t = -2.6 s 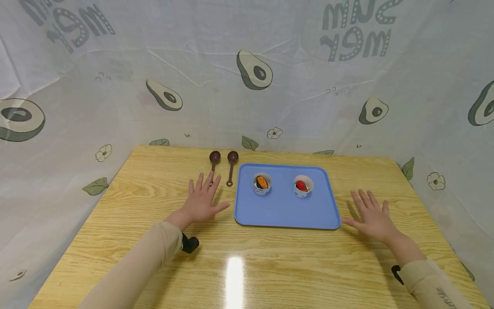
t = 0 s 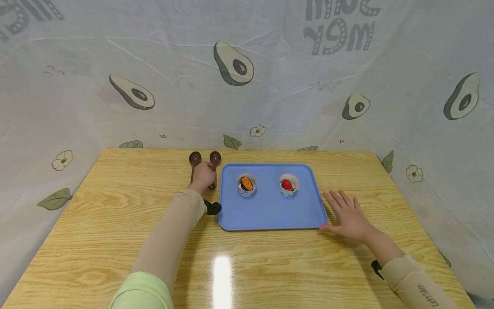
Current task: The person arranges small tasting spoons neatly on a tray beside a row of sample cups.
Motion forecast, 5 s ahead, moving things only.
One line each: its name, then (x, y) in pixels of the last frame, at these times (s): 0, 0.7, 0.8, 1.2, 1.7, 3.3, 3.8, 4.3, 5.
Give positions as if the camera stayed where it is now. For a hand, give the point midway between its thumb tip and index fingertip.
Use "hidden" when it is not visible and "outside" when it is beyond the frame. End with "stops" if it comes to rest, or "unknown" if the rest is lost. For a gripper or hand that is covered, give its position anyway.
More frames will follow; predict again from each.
dark brown tasting spoon: (214, 169) (209, 171) (209, 170) (209, 170) (208, 169) (218, 167) (227, 167) (237, 170) (255, 175)
left hand: (208, 168) (206, 170) (204, 170) (204, 168) (203, 167) (214, 166) (222, 168) (232, 170) (251, 176)

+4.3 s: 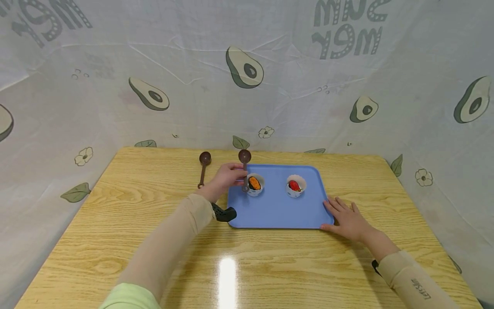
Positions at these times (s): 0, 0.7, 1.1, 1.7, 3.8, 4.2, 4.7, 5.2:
dark brown tasting spoon: (245, 169) (263, 174) (272, 179) (277, 186) (276, 201) stops
left hand: (241, 170) (259, 176) (267, 179) (273, 187) (271, 203) (270, 204) (269, 203) (268, 198)

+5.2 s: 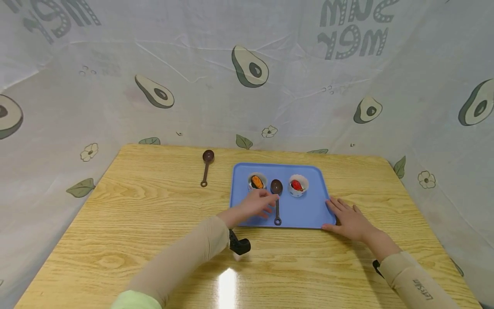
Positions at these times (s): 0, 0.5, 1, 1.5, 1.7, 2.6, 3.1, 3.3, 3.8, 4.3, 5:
dark brown tasting spoon: (207, 167) (207, 167) (207, 167) (207, 167) (207, 167) (207, 167) (208, 168) (207, 168) (206, 168) (212, 165) (222, 164)
left hand: (270, 197) (232, 166) (200, 156) (195, 159) (197, 161) (203, 168) (204, 168) (205, 168) (203, 168) (207, 166) (218, 165)

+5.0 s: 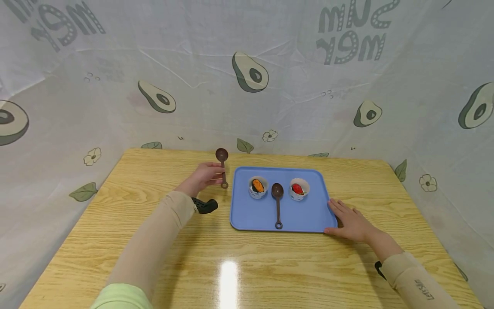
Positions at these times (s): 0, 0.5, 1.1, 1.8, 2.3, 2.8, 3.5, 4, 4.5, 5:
dark brown tasting spoon: (223, 167) (232, 167) (241, 169) (257, 171) (275, 177) (291, 181) (304, 187) (315, 193) (319, 198) (320, 201)
left hand: (219, 168) (228, 169) (236, 171) (252, 173) (271, 178) (286, 183) (300, 189) (310, 196) (314, 201) (315, 205)

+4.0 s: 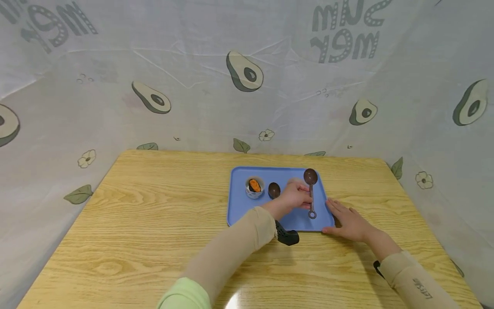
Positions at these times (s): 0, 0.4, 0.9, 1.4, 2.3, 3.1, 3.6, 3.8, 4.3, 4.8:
dark brown tasting spoon: (312, 192) (316, 197) (316, 200) (315, 201) stops
left hand: (307, 195) (311, 200) (312, 204) (311, 207) (308, 209) (309, 210) (307, 209) (307, 209) (308, 211) (311, 204)

